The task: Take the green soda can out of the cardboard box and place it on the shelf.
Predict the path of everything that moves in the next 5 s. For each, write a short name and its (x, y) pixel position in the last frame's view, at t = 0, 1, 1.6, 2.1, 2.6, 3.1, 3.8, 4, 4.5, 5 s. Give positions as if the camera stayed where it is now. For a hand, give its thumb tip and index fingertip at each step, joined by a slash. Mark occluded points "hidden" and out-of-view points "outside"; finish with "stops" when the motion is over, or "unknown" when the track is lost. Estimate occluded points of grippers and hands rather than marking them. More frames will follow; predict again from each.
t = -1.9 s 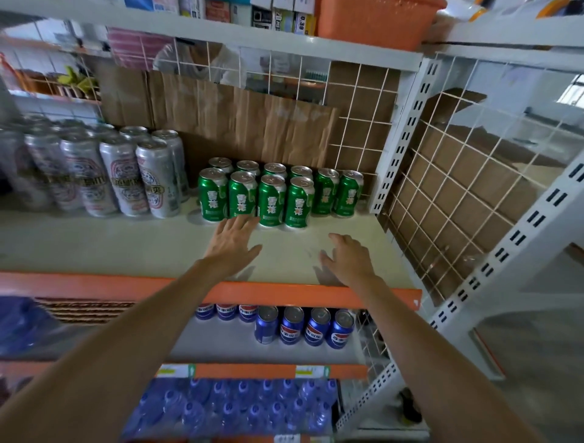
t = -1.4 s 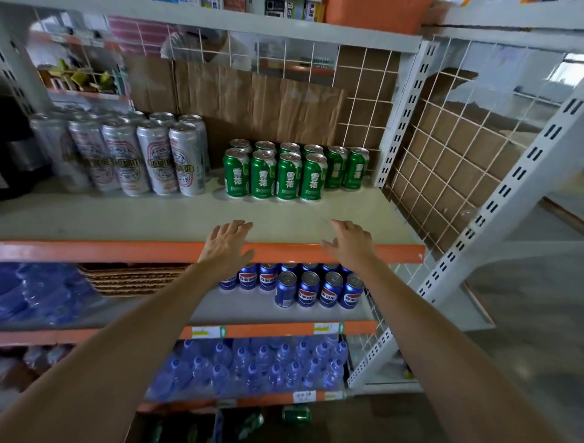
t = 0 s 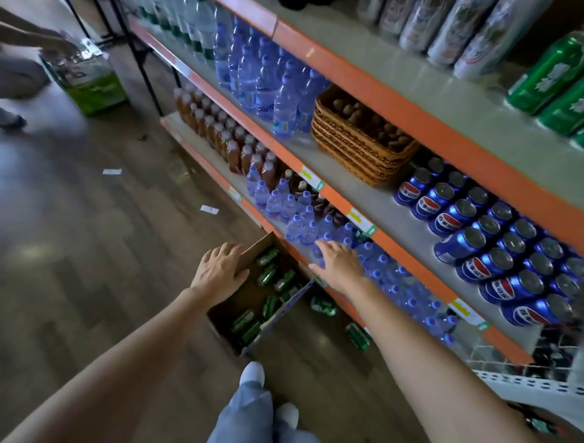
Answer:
green soda can: hidden (239, 278) (239, 278) (241, 281) (243, 282) (239, 286) (238, 281) (237, 273) (258, 253) (294, 220)
green soda can: (267, 275) (267, 275) (267, 275) (264, 280) (265, 279) (263, 275) (265, 262) (267, 252) (291, 230) (335, 214)
left hand: (248, 266)/(246, 241) (247, 280)/(233, 270) (243, 289)/(231, 280) (246, 285)/(234, 273) (248, 285)/(237, 272) (244, 290)/(234, 276) (245, 287)/(231, 267) (244, 280)/(228, 258) (265, 263)/(247, 233) (296, 234)/(290, 199)
right hand: (309, 262)/(319, 238) (281, 254)/(277, 236) (270, 279)/(262, 264) (268, 285)/(255, 273) (268, 285)/(256, 274) (266, 282)/(255, 270) (269, 271)/(257, 254) (272, 262)/(260, 243) (295, 241)/(283, 216) (335, 226)/(333, 199)

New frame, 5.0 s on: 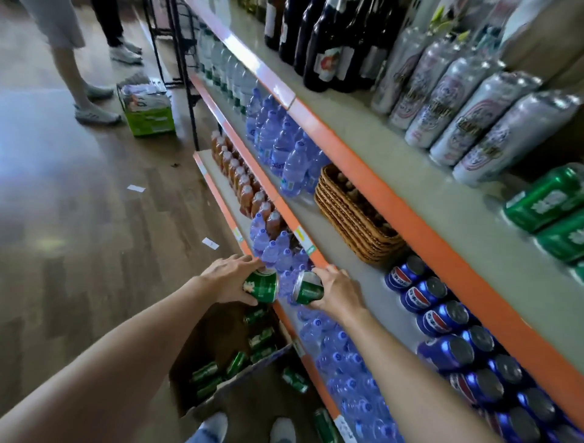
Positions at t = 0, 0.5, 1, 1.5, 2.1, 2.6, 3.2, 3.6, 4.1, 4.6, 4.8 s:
green soda can: (260, 285) (304, 292) (435, 374) outside outside outside outside stops
green soda can: (309, 288) (360, 326) (494, 432) outside outside outside outside outside outside outside outside
left hand: (261, 299)/(267, 260) (300, 302)/(326, 269) (402, 368)/(444, 327) (540, 411)/outside outside (581, 325)/outside outside outside outside outside outside
right hand: (306, 302)/(312, 272) (345, 340)/(373, 309) outside/(512, 413) outside outside outside outside outside outside outside outside

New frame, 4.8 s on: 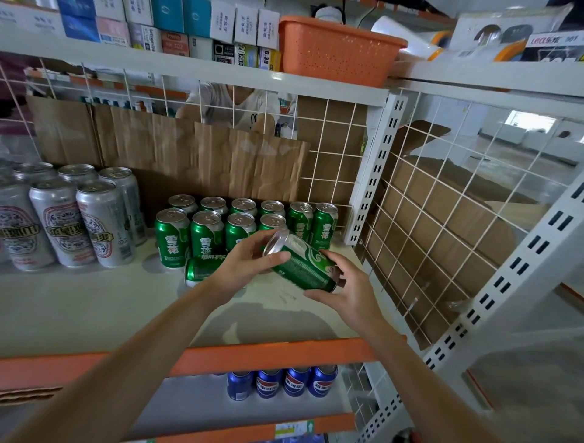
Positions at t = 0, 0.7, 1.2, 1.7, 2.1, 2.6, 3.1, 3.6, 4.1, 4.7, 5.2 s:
green soda can: (302, 263) (304, 273) (301, 266) (304, 266) (307, 262) (305, 262) (309, 272) (311, 260) (306, 261) (317, 265) (309, 260)
left hand: (287, 255)/(288, 235) (295, 283)/(293, 255) (293, 279)/(289, 257) (299, 286)/(295, 261) (305, 288)/(300, 255) (309, 285)/(307, 257) (306, 292)/(311, 265) (313, 296)/(308, 263) (305, 296)/(303, 266) (302, 313)/(288, 287) (285, 323)/(285, 292)
right hand: (302, 293)/(317, 249) (316, 292)/(309, 240) (312, 287)/(323, 219) (315, 269)/(325, 245) (311, 260)/(316, 224) (306, 254)/(317, 219) (315, 260)/(317, 232) (302, 241)/(325, 216) (313, 270)/(318, 234) (317, 277)/(326, 246) (308, 272)/(319, 244)

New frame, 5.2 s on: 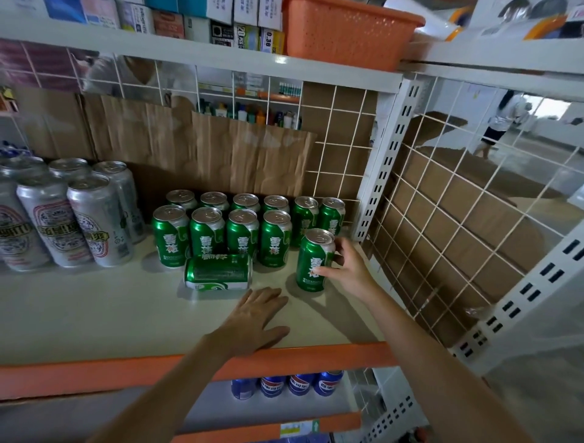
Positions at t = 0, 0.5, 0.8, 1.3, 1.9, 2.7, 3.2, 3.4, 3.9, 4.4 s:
green soda can: (217, 272) (217, 272) (217, 272) (217, 272) (217, 272) (226, 273) (269, 290) (275, 292) (287, 283) (292, 282)
green soda can: (315, 260) (308, 242) stops
left hand: (290, 328)/(290, 292) (290, 327)/(290, 291) (289, 324)/(289, 290) (288, 322)/(289, 291) (264, 292)/(268, 276) (226, 292)/(227, 251) (268, 307)/(272, 265) (275, 311)/(281, 269) (278, 293)/(262, 240) (285, 282)/(277, 239)
right hand: (314, 271)/(324, 241) (308, 253)/(317, 225) (307, 249)/(315, 222) (310, 261)/(327, 235) (302, 304)/(311, 284) (302, 303)/(311, 284) (266, 308)/(287, 259) (268, 312)/(282, 266) (285, 313)/(300, 278) (286, 318)/(300, 277)

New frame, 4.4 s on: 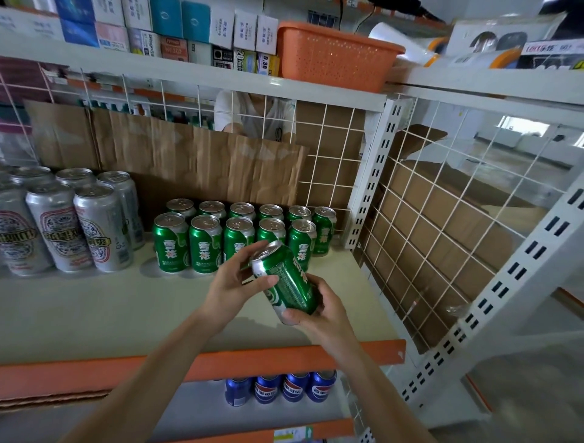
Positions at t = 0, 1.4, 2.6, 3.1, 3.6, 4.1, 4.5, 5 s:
green soda can: (286, 281) (285, 282) (324, 279) (338, 271) (331, 257) (327, 247) stops
left hand: (279, 281)/(272, 243) (293, 274)/(284, 250) (291, 292)/(284, 274) (277, 325)/(277, 293) (278, 323)/(278, 294) (277, 323)/(277, 293) (276, 322)/(277, 293) (272, 319)/(273, 293)
right hand: (280, 316)/(294, 279) (266, 313)/(292, 271) (322, 296)/(332, 263) (337, 288)/(345, 259) (333, 274)/(339, 249) (326, 261)/(336, 234) (327, 260)/(335, 235) (318, 279)/(331, 259)

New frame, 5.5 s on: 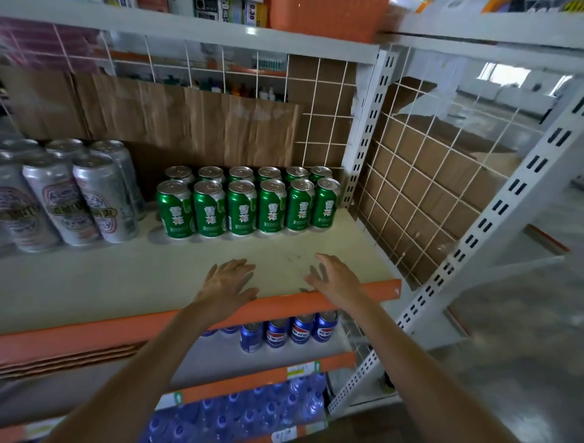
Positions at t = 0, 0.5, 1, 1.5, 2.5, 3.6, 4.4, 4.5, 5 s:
left hand: (258, 284)/(256, 260) (246, 344)/(232, 312) outside/(199, 433) outside outside outside outside outside outside
right hand: (303, 274)/(314, 252) (295, 319)/(299, 289) (285, 405)/(281, 365) outside outside outside outside outside outside

